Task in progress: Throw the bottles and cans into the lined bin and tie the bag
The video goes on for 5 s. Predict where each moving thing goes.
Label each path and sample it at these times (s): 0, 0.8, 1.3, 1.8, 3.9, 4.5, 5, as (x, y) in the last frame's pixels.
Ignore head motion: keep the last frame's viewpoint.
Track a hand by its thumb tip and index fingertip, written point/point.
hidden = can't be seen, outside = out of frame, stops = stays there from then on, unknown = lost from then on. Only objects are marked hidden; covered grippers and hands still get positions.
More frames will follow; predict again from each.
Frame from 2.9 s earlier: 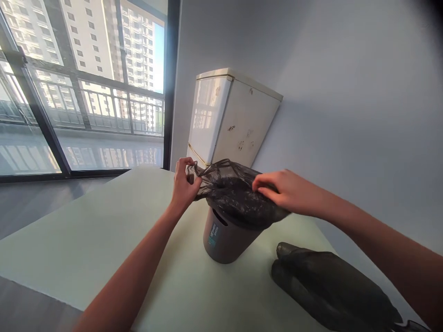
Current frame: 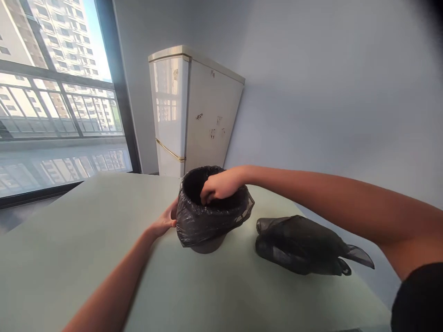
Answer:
black plastic bin liner: (211, 210) (225, 201) (248, 192) (276, 187) stops
small brown waste bin: (209, 214) (222, 207) (244, 200) (270, 196) stops
black bag of bottles and cans: (305, 245) (305, 245) (325, 265) (271, 277) (214, 237) (210, 233) (203, 228)
left hand: (179, 221)/(188, 198) (189, 225)/(196, 208) (226, 224)/(225, 206) (242, 207)/(237, 198) (206, 218)/(206, 213) (191, 206)/(189, 205) (186, 201)/(188, 201)
right hand: (215, 200)/(205, 207) (326, 261)/(326, 230) (351, 262)/(342, 261) (295, 243)/(290, 244) (228, 216)/(221, 215) (233, 209)/(232, 210) (232, 208)/(231, 211)

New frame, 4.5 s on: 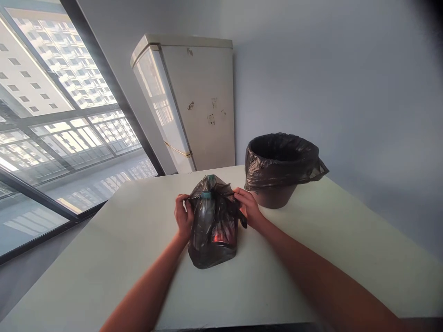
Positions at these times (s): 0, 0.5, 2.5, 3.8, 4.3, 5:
black bag of bottles and cans: (213, 223) (207, 218) (206, 216) (211, 219) (214, 218) (221, 221)
left hand: (189, 200)/(189, 200) (184, 196)/(189, 195) (177, 191)/(180, 194) (181, 202)/(182, 195) (182, 203)/(187, 202) (189, 201)/(192, 196)
right hand: (234, 195)/(234, 197) (232, 194)/(234, 197) (237, 206)/(232, 210) (207, 258)/(195, 267) (229, 199)/(228, 204) (232, 206)/(225, 199)

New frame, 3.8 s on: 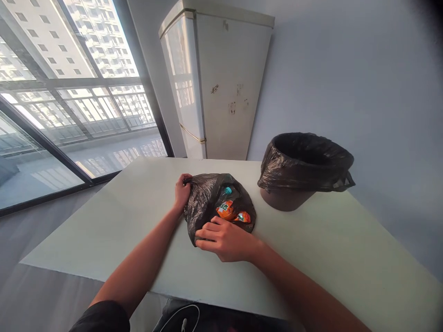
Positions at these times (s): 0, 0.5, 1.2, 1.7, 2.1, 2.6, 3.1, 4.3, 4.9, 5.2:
black bag of bottles and cans: (219, 207) (220, 207) (227, 211) (233, 215) (235, 218) (239, 221) stops
clear bottle with teal cap: (222, 199) (222, 199) (222, 199) (222, 199) (238, 203) (237, 198) (236, 194) (239, 188) (219, 179) (191, 164)
left hand: (190, 185)/(192, 178) (190, 186)/(195, 186) (198, 186)/(201, 182) (216, 204)/(229, 203) (221, 196)/(221, 196) (228, 203)/(229, 193) (227, 203)/(229, 190) (230, 204)/(231, 192) (213, 192)/(217, 184) (189, 175)/(193, 167)
right hand: (210, 241)/(198, 246) (239, 191)/(237, 195) (239, 199)/(234, 190) (242, 192)/(239, 186) (246, 190)/(240, 186) (246, 192)/(243, 184) (234, 207)/(227, 190) (243, 195)/(242, 185) (236, 203)/(228, 186) (231, 200)/(227, 199)

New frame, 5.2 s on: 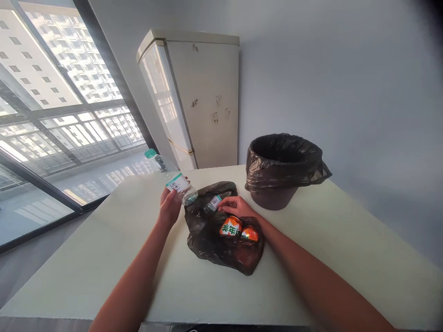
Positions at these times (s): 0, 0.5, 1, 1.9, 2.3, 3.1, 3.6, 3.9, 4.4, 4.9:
clear bottle with teal cap: (174, 179) (151, 184) stops
clear bottle with teal cap: (214, 203) (214, 203) (214, 203) (214, 203) (218, 200) (215, 201) (231, 187) (224, 187) (213, 190) (195, 192)
left hand: (174, 190)/(179, 181) (163, 193)/(151, 189) (163, 193)/(150, 190) (207, 203)/(211, 195) (202, 201)/(204, 195) (200, 200)/(204, 199) (202, 205)/(207, 202) (199, 204)/(202, 194) (185, 191)/(188, 188) (189, 197)/(188, 183)
right hand: (221, 209)/(218, 208) (220, 211)/(219, 209) (220, 205)/(218, 205) (226, 208)/(218, 197) (226, 208)/(220, 192) (223, 205)/(221, 190) (240, 191)/(237, 189) (233, 194)/(229, 191) (234, 195)/(237, 181) (223, 207)/(224, 191)

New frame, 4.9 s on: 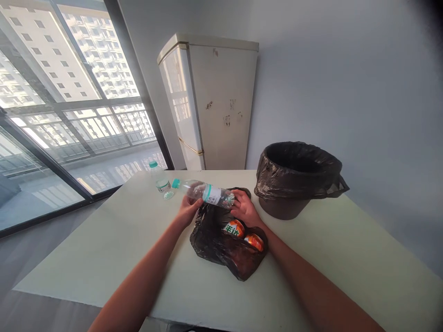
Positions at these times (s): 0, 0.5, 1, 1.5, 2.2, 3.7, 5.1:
clear bottle with teal cap: (206, 193) (146, 199) (151, 197) stops
orange soda can: (234, 229) (234, 229) (234, 229) (235, 230) (232, 213) (228, 205) (229, 206)
left hand: (200, 197)/(199, 183) (158, 202)/(143, 204) (164, 205)/(148, 202) (211, 210)/(212, 210) (226, 213)/(230, 206) (229, 214)/(224, 199) (229, 214)/(226, 201)
right hand: (232, 210)/(234, 194) (234, 203)/(231, 199) (234, 202)/(232, 203) (237, 225)/(229, 222) (239, 224)/(233, 199) (231, 214)/(230, 197) (231, 214)/(228, 197)

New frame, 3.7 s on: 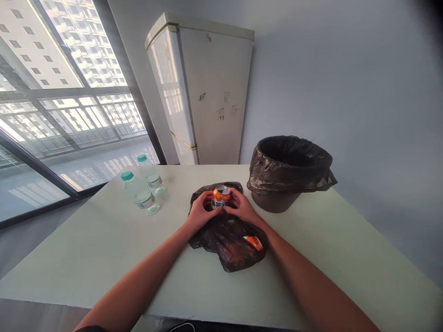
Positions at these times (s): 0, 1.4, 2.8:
right hand: (223, 208)/(222, 192) (223, 208)/(221, 191) (224, 201)/(222, 202)

